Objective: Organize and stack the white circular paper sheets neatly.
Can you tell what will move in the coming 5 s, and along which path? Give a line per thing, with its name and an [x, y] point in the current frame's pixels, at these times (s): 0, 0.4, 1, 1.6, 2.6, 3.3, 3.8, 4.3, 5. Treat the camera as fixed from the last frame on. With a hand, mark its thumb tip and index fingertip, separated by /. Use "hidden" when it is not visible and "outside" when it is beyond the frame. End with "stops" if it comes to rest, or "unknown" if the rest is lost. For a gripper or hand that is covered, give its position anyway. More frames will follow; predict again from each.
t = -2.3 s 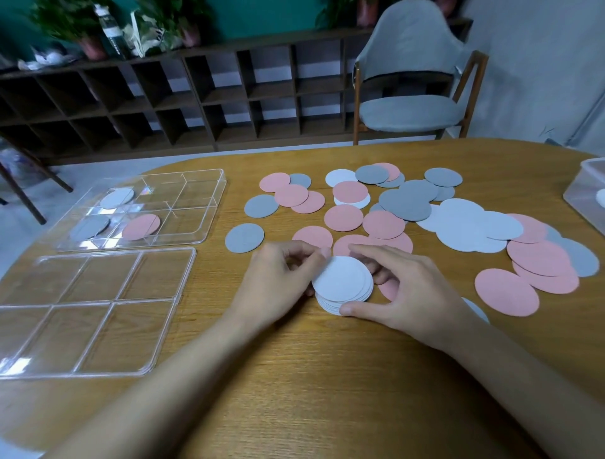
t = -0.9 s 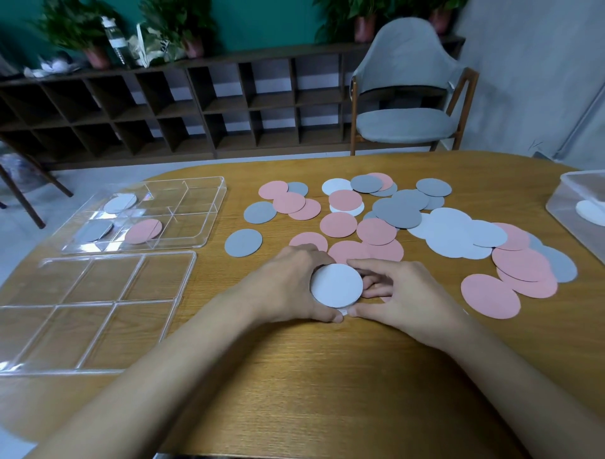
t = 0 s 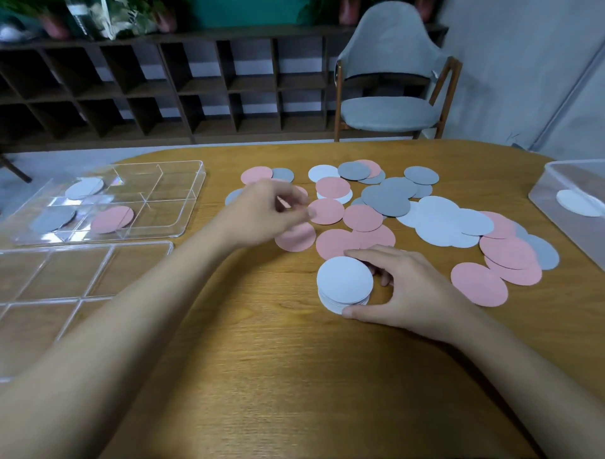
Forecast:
stack of white paper circles: [344, 283] [346, 279] [346, 279] [346, 278] [349, 278] [347, 279] [347, 279] [356, 282] [369, 290]
white paper circle: [337, 197] [337, 197] [338, 189] [350, 183] hidden hidden hidden hidden hidden
white paper circle: [322, 173] [322, 173] [322, 173] [322, 173] [322, 173] [327, 174] [336, 169] [344, 265] hidden
pink paper circle: [333, 186] [337, 187] hidden hidden [299, 195] stops
left hand: [313, 210]/[308, 208] [334, 183]/[328, 168] [334, 193]/[318, 185] [333, 183]/[325, 188] [351, 304]/[345, 272] [337, 182]/[325, 163] [325, 161]/[319, 167] [329, 288]/[331, 275] [360, 315]/[356, 264]
right hand: [343, 311]/[343, 253] [344, 310]/[344, 252] [345, 309]/[344, 251] [344, 307]/[345, 250] [346, 307]/[341, 245] [347, 309]/[341, 249] [347, 309]/[342, 250] [347, 306]/[345, 248] [361, 322]/[356, 259]

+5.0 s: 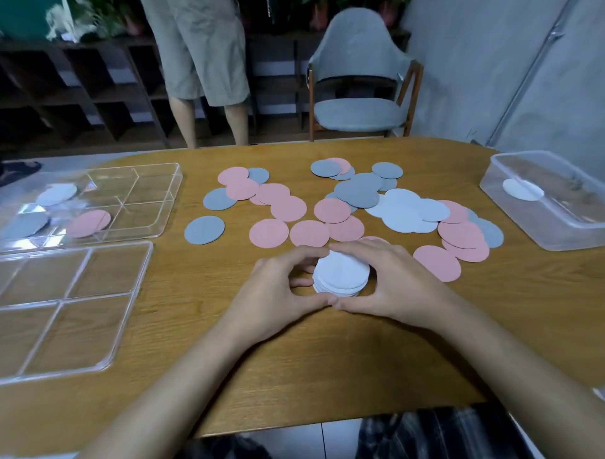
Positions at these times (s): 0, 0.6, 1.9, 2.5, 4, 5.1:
stack of white paper circles: [340, 274] [428, 285] [428, 286] [431, 286] [430, 282] [435, 281]
few white paper circles: [402, 210] [402, 210] [392, 205] [407, 263] hidden hidden
white paper circle: [375, 206] [375, 206] [375, 206] [375, 206] [392, 203] hidden
left hand: [333, 297]/[328, 251] [388, 251]/[401, 235] [390, 202]/[390, 195] [403, 258]/[409, 250] [386, 199]/[372, 206] [426, 253]/[410, 271]
right hand: [334, 302]/[329, 247] [419, 315]/[416, 260] [417, 316]/[417, 258] [420, 306]/[430, 242] [421, 305]/[425, 255] [422, 306]/[428, 250]

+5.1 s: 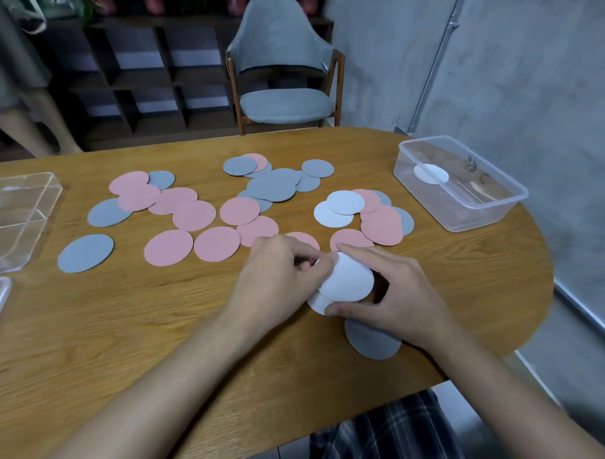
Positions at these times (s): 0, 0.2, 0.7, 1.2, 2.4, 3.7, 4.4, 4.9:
stack of white paper circles: [343, 281] [339, 281] [339, 281] [340, 282] [336, 282] [320, 284] [261, 273] [352, 266]
pair of white paper circles: [340, 207] [340, 207] [338, 211] [311, 202] hidden hidden hidden hidden
white paper circle: hidden hidden hidden hidden hidden hidden [311, 315] [317, 303]
left hand: [332, 253]/[320, 273] [324, 212]/[323, 217] [335, 227]/[329, 211] [291, 195]/[294, 207] [330, 275]/[332, 265] [306, 274]/[309, 265] [248, 269]/[247, 260] [326, 322]/[313, 293]
right hand: [330, 311]/[337, 247] [330, 309]/[337, 250] [329, 309]/[335, 247] [329, 307]/[334, 247] [328, 315]/[332, 270] [316, 324]/[324, 274] [253, 313]/[256, 263] [351, 307]/[350, 258]

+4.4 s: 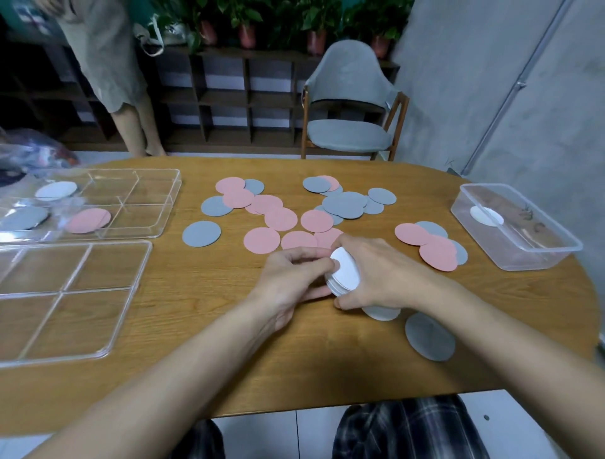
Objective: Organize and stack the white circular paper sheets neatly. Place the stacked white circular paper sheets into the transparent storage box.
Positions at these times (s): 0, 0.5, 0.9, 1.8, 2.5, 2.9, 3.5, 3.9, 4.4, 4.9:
stack of white paper circles: [343, 271] [412, 278] [407, 280] [224, 163] [61, 115] [51, 133] [76, 154] [99, 182] [101, 192] [99, 189]
white paper circle: [381, 310] [385, 302] [390, 292] hidden hidden hidden hidden hidden hidden hidden
small stack of white paper circles: hidden hidden hidden hidden hidden [25, 140] [48, 162] [40, 175] [63, 189] [68, 189]
left hand: [335, 266]/[332, 259] [389, 320]/[378, 296] [379, 295]/[356, 299] [206, 157]/[212, 162] [13, 78]/[61, 116] [7, 115]/[32, 125] [38, 140]/[55, 151] [28, 155]/[25, 158] [47, 171]/[58, 170] [63, 185]/[75, 172]
right hand: [335, 300]/[340, 263] [413, 311]/[414, 273] [408, 311]/[407, 273] [201, 161]/[200, 139] [10, 89]/[34, 74] [3, 113]/[22, 94] [38, 146]/[65, 129] [74, 181]/[89, 161] [86, 191]/[96, 166] [77, 187]/[95, 163]

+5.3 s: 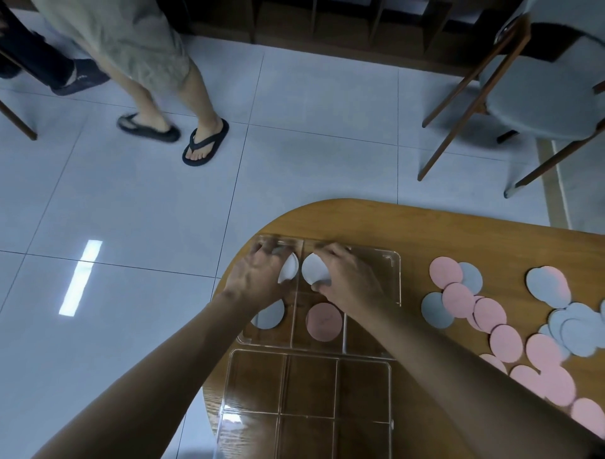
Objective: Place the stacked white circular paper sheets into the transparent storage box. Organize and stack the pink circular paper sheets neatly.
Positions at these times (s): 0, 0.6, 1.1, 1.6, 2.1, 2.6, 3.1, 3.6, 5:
stack of pink paper circles: hidden hidden [536, 349] [536, 349] [536, 349] [589, 385] [604, 377] [578, 392] [540, 382]
left hand: [296, 281]/[292, 246] [301, 277]/[299, 243] [384, 315]/[377, 265] [595, 382]/[586, 344] [559, 378]/[553, 349] outside outside/[585, 428] [591, 405]/[588, 416] [562, 407]/[550, 406]
right hand: [312, 283]/[314, 246] [312, 282]/[320, 247] [400, 302]/[403, 266] outside [573, 380]/[573, 362] outside outside outside/[603, 393] [573, 396]/[560, 379]

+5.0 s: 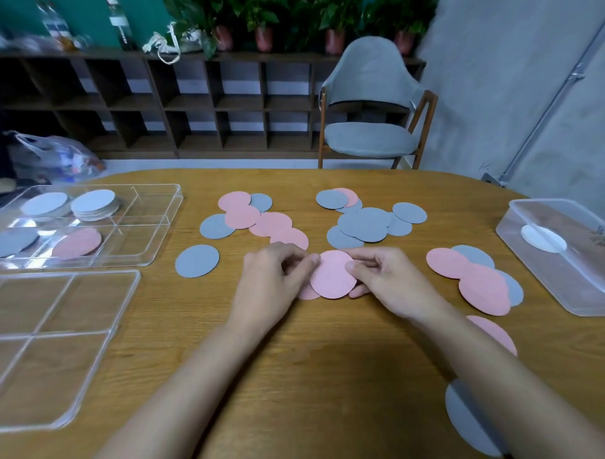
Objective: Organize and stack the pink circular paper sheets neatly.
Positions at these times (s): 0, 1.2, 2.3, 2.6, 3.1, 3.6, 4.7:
stack of pink paper circles: [333, 274] [323, 269] [329, 268] [319, 276] [335, 266] [331, 267] [335, 261]
pink paper circle: [290, 238] [290, 238] [290, 238] [290, 238] [295, 249] [318, 264] hidden
left hand: [316, 259]/[312, 267] [299, 257]/[302, 261] [300, 257]/[302, 247] [312, 260]/[308, 255] [302, 254]/[290, 254] [301, 249]/[308, 255] [288, 243]/[277, 228]
right hand: [350, 263]/[336, 252] [343, 258]/[327, 244] [342, 266]/[335, 245] [336, 271]/[325, 251] [352, 257]/[341, 243] [348, 258]/[335, 242] [350, 262]/[342, 240]

